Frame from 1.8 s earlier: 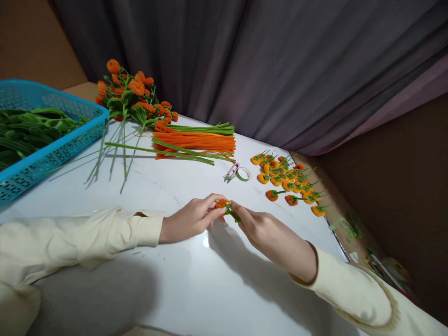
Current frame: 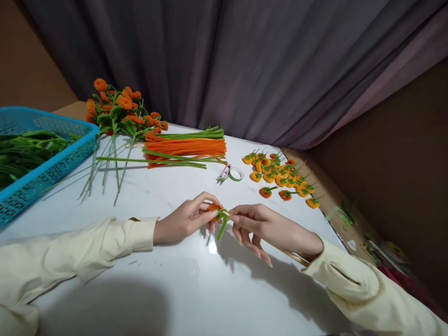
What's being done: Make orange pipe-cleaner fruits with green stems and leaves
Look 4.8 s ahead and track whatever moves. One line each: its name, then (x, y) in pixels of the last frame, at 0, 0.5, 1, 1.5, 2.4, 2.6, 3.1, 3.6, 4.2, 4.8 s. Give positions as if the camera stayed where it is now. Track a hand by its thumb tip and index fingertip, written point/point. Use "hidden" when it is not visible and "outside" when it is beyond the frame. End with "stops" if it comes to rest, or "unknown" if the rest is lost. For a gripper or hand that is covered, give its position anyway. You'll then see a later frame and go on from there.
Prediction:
orange pipe-cleaner fruit with green stem: (218, 213) (218, 225) (218, 230) (218, 226) (223, 227) (227, 229) stops
thin wooden stick: (267, 239) (261, 221) (265, 218) (265, 222) (255, 228) (262, 230) (263, 227) (263, 230) stops
left hand: (218, 213)/(219, 209) (222, 221)/(222, 221) (221, 223)/(223, 223) (221, 233)/(224, 227) (216, 230)/(226, 223) (218, 228)/(226, 222) (227, 227)/(227, 224) (224, 234)/(227, 225) (220, 226)/(227, 221) (223, 229)/(230, 221)
right hand: (230, 218)/(229, 230) (240, 227)/(232, 229) (233, 232)/(237, 238) (228, 230)/(237, 237) (235, 222)/(231, 224) (238, 237)/(238, 237) (235, 235)/(233, 238) (238, 235)/(235, 239) (239, 231)/(238, 232) (241, 236)/(235, 239)

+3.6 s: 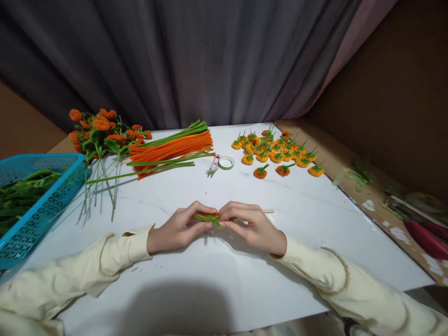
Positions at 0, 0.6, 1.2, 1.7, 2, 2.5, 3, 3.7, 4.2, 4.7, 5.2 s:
orange pipe-cleaner fruit with green stem: (212, 218) (213, 216) (212, 218) (214, 209) (214, 210) (214, 212) (213, 216) (214, 220) stops
left hand: (211, 225)/(213, 216) (205, 218)/(212, 212) (208, 220)/(215, 211) (214, 214)/(215, 206) (214, 217)/(217, 208) (210, 212)/(215, 208) (213, 212)/(216, 215) (216, 210)/(215, 224) (208, 221)/(216, 222) stops
right hand: (221, 223)/(219, 228) (222, 219)/(222, 220) (223, 223)/(219, 227) (225, 222)/(221, 227) (225, 223)/(221, 228) (218, 216)/(223, 218) (222, 217)/(222, 221) (229, 226)/(220, 227) (231, 220)/(220, 226) (234, 218)/(220, 225) (227, 230)/(220, 227)

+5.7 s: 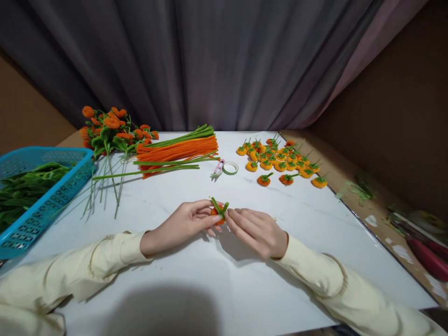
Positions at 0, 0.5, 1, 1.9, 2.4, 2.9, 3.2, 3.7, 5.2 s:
orange pipe-cleaner fruit with green stem: (219, 214) (219, 216) (220, 228) (221, 228) (219, 221) (220, 228) (222, 232) (222, 221) (217, 218)
left hand: (223, 218)/(229, 216) (218, 224)/(224, 209) (221, 230)/(223, 227) (221, 230)/(219, 224) (220, 226)/(217, 221) (224, 232)/(222, 229) (224, 236)/(222, 230) (218, 210)/(218, 208) (223, 215)/(225, 218)
right hand: (236, 230)/(224, 223) (230, 221)/(226, 225) (235, 219)/(220, 213) (234, 219)/(227, 222) (222, 227)/(228, 238) (231, 230)/(234, 236) (231, 229)/(236, 234) (231, 222)/(233, 228) (233, 221)/(227, 227)

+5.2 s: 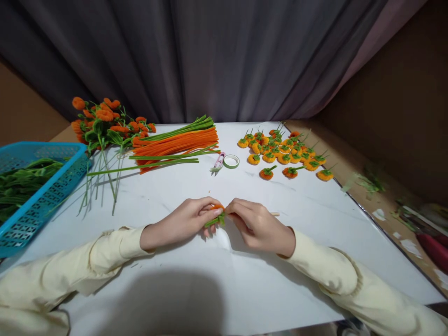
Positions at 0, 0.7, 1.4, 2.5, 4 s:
orange pipe-cleaner fruit with green stem: (217, 215) (221, 207) (218, 215) (222, 216) (212, 201)
thin wooden stick: (252, 213) (253, 213) (250, 213) (251, 205) (283, 213)
left hand: (223, 211)/(225, 214) (215, 207)/(222, 207) (216, 207)/(215, 213) (227, 206)/(224, 207) (211, 195)/(211, 193)
right hand: (233, 217)/(227, 224) (235, 217)/(226, 218) (228, 215)/(223, 219) (226, 209)/(230, 213) (285, 220)/(262, 206)

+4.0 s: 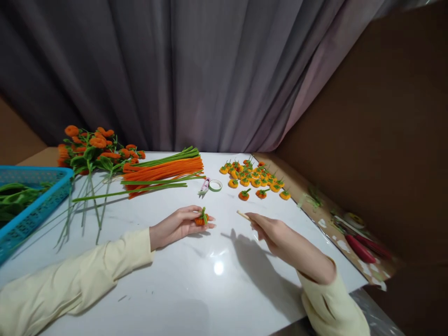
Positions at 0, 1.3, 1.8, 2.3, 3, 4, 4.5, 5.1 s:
orange pipe-cleaner fruit with green stem: (202, 219) (207, 237) (208, 237) (209, 237) (216, 231) (213, 234) (207, 236) (205, 239)
thin wooden stick: (258, 225) (238, 282) (237, 281) (233, 275) (238, 274) (241, 274) (239, 274) (235, 274)
left hand: (202, 215)/(201, 212) (206, 244)/(218, 227) (214, 243)/(217, 231) (217, 244)/(215, 236) (213, 233)/(207, 247) (211, 223)/(213, 227) (206, 231)/(209, 230) (203, 238)/(206, 232)
right hand: (259, 230)/(243, 221) (223, 249)/(209, 235) (220, 249)/(211, 233) (215, 247)/(208, 242) (223, 243)/(217, 227) (225, 245)/(217, 233) (226, 249)/(216, 234) (222, 256)/(209, 238)

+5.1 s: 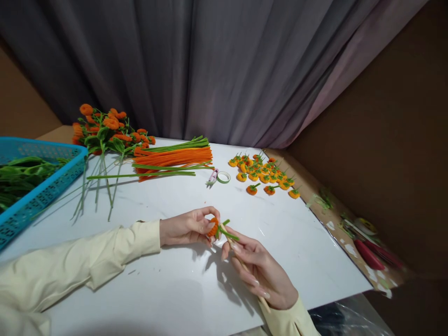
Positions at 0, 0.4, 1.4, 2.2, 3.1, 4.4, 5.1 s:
orange pipe-cleaner fruit with green stem: (215, 228) (215, 230) (216, 227) (215, 220) (211, 214) (213, 209) (215, 210)
thin wooden stick: (245, 265) (248, 269) (246, 265) (247, 254) (252, 230) (238, 239) (238, 230)
left hand: (215, 226)/(216, 221) (216, 229)/(217, 223) (217, 225)/(217, 219) (218, 215)/(220, 220) (218, 206)/(217, 220) (217, 212)/(217, 203) (217, 212)/(221, 204)
right hand: (232, 246)/(219, 227) (233, 250)/(221, 228) (228, 241)/(219, 227) (233, 240)/(218, 221) (230, 219)/(217, 213) (221, 216)/(208, 221) (224, 215)/(222, 228)

